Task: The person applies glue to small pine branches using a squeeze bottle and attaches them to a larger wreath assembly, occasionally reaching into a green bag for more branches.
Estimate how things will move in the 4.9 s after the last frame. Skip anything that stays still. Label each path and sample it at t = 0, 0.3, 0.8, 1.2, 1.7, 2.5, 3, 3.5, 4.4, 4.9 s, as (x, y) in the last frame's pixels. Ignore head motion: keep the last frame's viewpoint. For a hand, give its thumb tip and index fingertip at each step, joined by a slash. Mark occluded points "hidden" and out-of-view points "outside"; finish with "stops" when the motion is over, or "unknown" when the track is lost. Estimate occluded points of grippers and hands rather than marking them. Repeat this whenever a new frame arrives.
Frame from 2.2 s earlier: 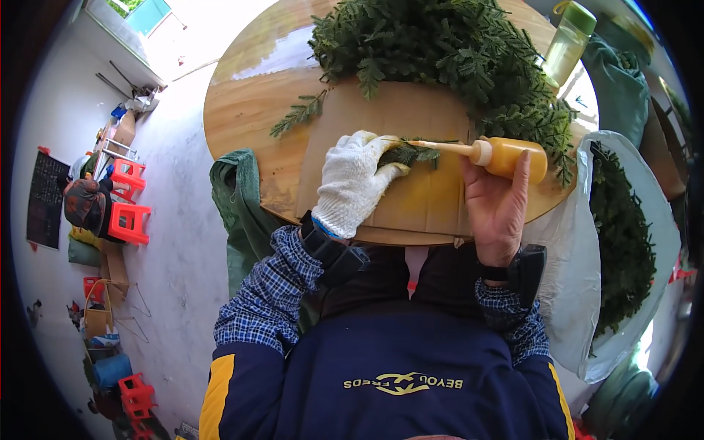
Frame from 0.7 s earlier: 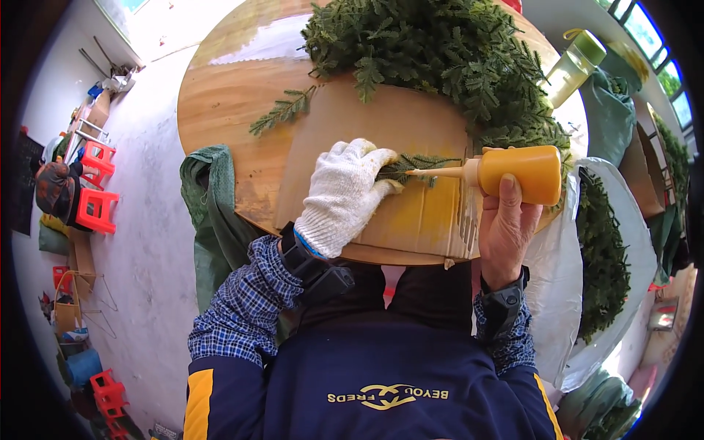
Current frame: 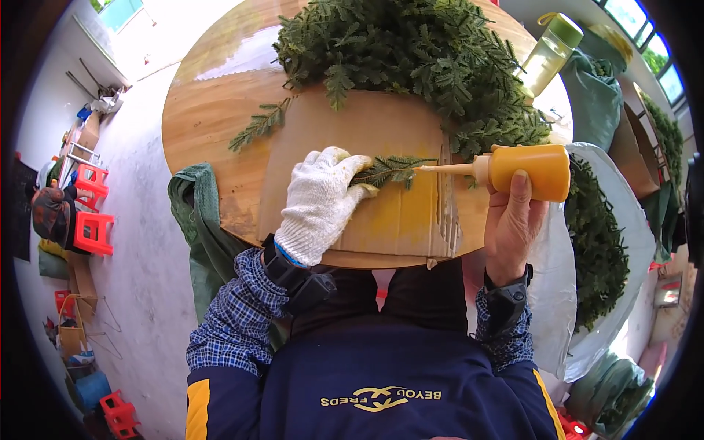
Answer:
orange squeeze glue bottle: (524, 172) (538, 173) (556, 181) (539, 191) (531, 206) (511, 206) (526, 207) (508, 195) (502, 188) (498, 185)
small pine sprig: (389, 172) (392, 169) (395, 167) (300, 162) (367, 194) (368, 198) (368, 192) (264, 124) (277, 132) (259, 173)
small pine sprig: (260, 125) (260, 125) (260, 125) (260, 125) (260, 125) (260, 125) (260, 125) (269, 128) (283, 132) (255, 166)
left hand: (371, 191)/(367, 164) (369, 189)/(366, 162) (368, 184)/(362, 164) (286, 177)/(281, 161) (331, 193)/(341, 175) (330, 205)/(339, 182) (331, 202)/(339, 182) (256, 144)/(247, 131) (260, 151)/(254, 133) (240, 189)/(231, 175)
right hand: (523, 175)/(528, 151) (539, 173)/(542, 151) (557, 185)/(554, 163) (550, 196)/(532, 171) (542, 213)/(528, 182) (515, 214)/(515, 186) (529, 212)/(531, 188) (524, 197)/(508, 176) (514, 188)/(494, 172) (509, 182)/(489, 168)

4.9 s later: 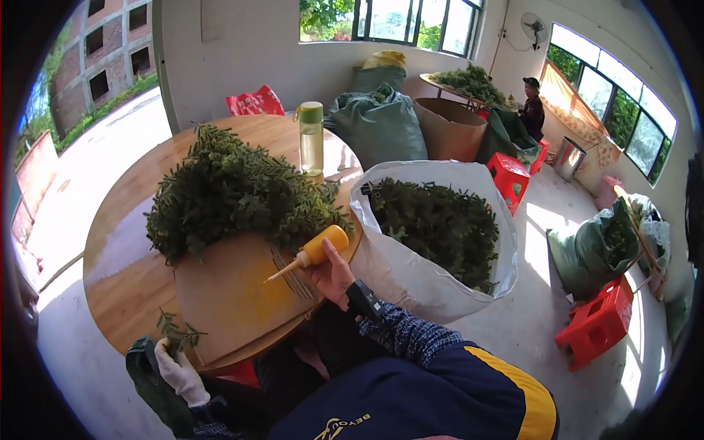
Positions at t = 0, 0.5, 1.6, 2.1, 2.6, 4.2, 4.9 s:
orange squeeze glue bottle: (322, 246) (313, 244) (317, 247) (340, 234) (340, 233) (345, 254) (330, 247)
small pine sprig: (178, 332) hidden (206, 404) outside hidden hidden hidden
small pine sprig: (173, 327) hidden (206, 401) outside hidden hidden hidden
small pine sprig: hidden hidden hidden hidden hidden (134, 226) (225, 287)
right hand: (326, 239)/(311, 241) (319, 235)/(306, 236) (325, 238)/(306, 241) (352, 225)/(334, 225) (352, 224)/(335, 224) (359, 249)/(332, 248) (345, 240)/(319, 240)

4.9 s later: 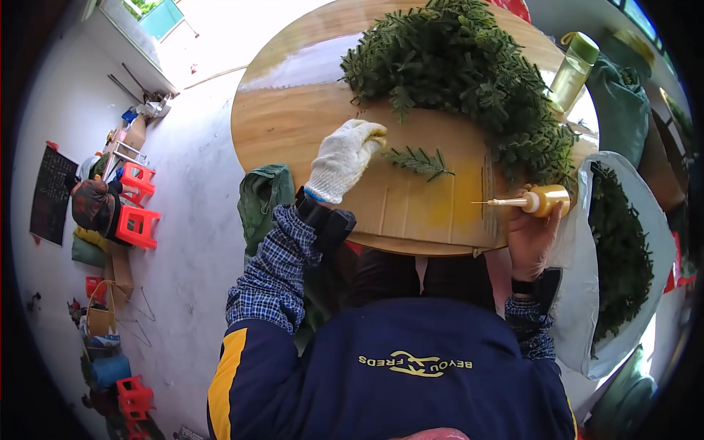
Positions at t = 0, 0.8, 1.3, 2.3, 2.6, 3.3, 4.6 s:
orange squeeze glue bottle: (544, 200) (547, 198) (544, 199) (536, 199) (528, 197) (548, 185) (519, 170)
small pine sprig: (419, 163) (434, 173) (427, 176) (427, 176) (427, 176) (433, 170) (438, 177)
left hand: (380, 144)/(380, 133) (413, 183)/(411, 163) (396, 182)/(388, 151) (361, 182)/(367, 172) (305, 176)/(318, 166) (410, 171)/(409, 157) (423, 189)/(417, 170)
right hand: (561, 206)/(540, 185) (562, 203)/(541, 184) (562, 199)/(540, 182) (551, 201)/(529, 184) (546, 200)/(523, 183) (566, 191)/(547, 172) (517, 172)/(515, 159)

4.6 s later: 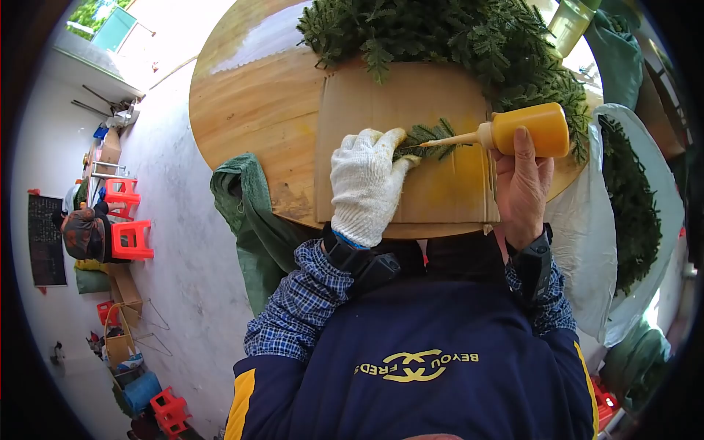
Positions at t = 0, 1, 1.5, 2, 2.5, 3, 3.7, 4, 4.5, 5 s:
orange squeeze glue bottle: (526, 131) (570, 155) (545, 133) (542, 139) (579, 152) (542, 157) (519, 159) (549, 159) (532, 163) (539, 160)
small pine sprig: (427, 142) (433, 141) (430, 143) (429, 143) (437, 134) (332, 96) (308, 110) stops
left hand: (410, 160)/(400, 137) (407, 158)/(399, 137) (409, 159)/(399, 137) (409, 159)/(399, 138) (408, 152)/(400, 130) (306, 124)/(296, 108) (238, 1)/outside (504, 23)/(511, 12) (506, 94)/(508, 77) (399, 43)/(393, 37)
right hand: (525, 134)/(520, 118) (571, 155)/(571, 137) (551, 135)/(545, 116) (538, 140)/(538, 122) (574, 153)/(575, 136) (548, 155)/(532, 143) (535, 158)/(510, 140) (561, 166)/(535, 146) (545, 168)/(518, 147) (547, 164)/(522, 145)

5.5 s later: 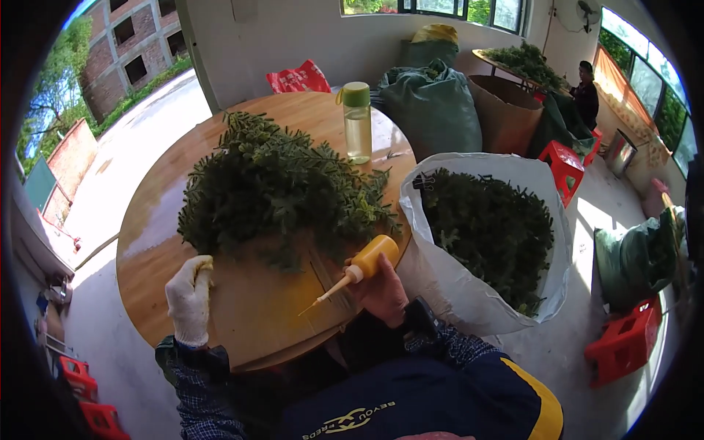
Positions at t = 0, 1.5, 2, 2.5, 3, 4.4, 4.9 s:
orange squeeze glue bottle: (373, 258) (388, 245) (365, 232) (345, 236) (344, 238) (398, 234) (381, 246)
small pine sprig: (282, 258) (282, 258) (285, 282) (289, 282) (288, 283) (287, 288) (199, 282)
left hand: (207, 267)/(208, 259) (265, 289)/(251, 271) (282, 298)/(268, 282) (283, 299)/(269, 282) (281, 300)/(270, 284) (277, 306)/(265, 291) (197, 301)/(186, 292)
right hand: (388, 254)/(361, 253) (401, 240)/(377, 234) (373, 224)/(352, 222) (346, 231)/(336, 226) (341, 240)/(339, 228) (401, 235)/(396, 223) (390, 240)/(374, 237)

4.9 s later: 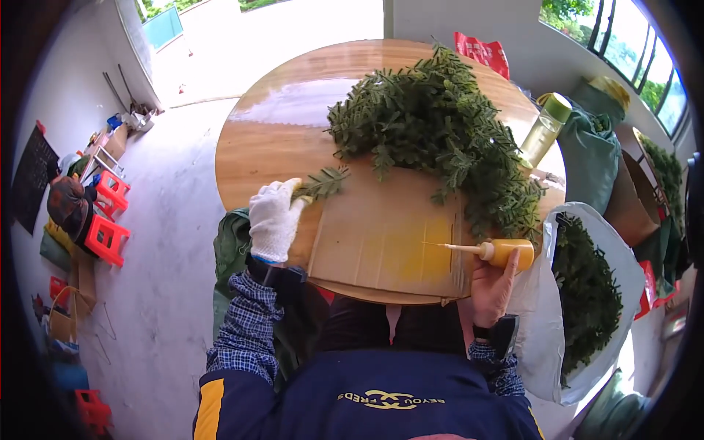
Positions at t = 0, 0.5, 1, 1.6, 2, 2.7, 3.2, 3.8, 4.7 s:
orange squeeze glue bottle: (508, 253) (505, 256) (512, 257) (520, 257) (476, 250) (475, 254) (503, 256) (501, 256) (532, 269)
small pine sprig: (324, 183) (331, 199) stops
small pine sprig: (382, 161) (382, 161) (374, 143) (427, 254) stops
left hand: (307, 199)/(300, 184) (382, 178)/(373, 156) (365, 159)/(356, 144) (386, 250)/(403, 241) (388, 257)/(398, 247) (397, 260)/(393, 239) (403, 266)/(397, 242) (402, 267)/(397, 242) (397, 268)/(396, 244)

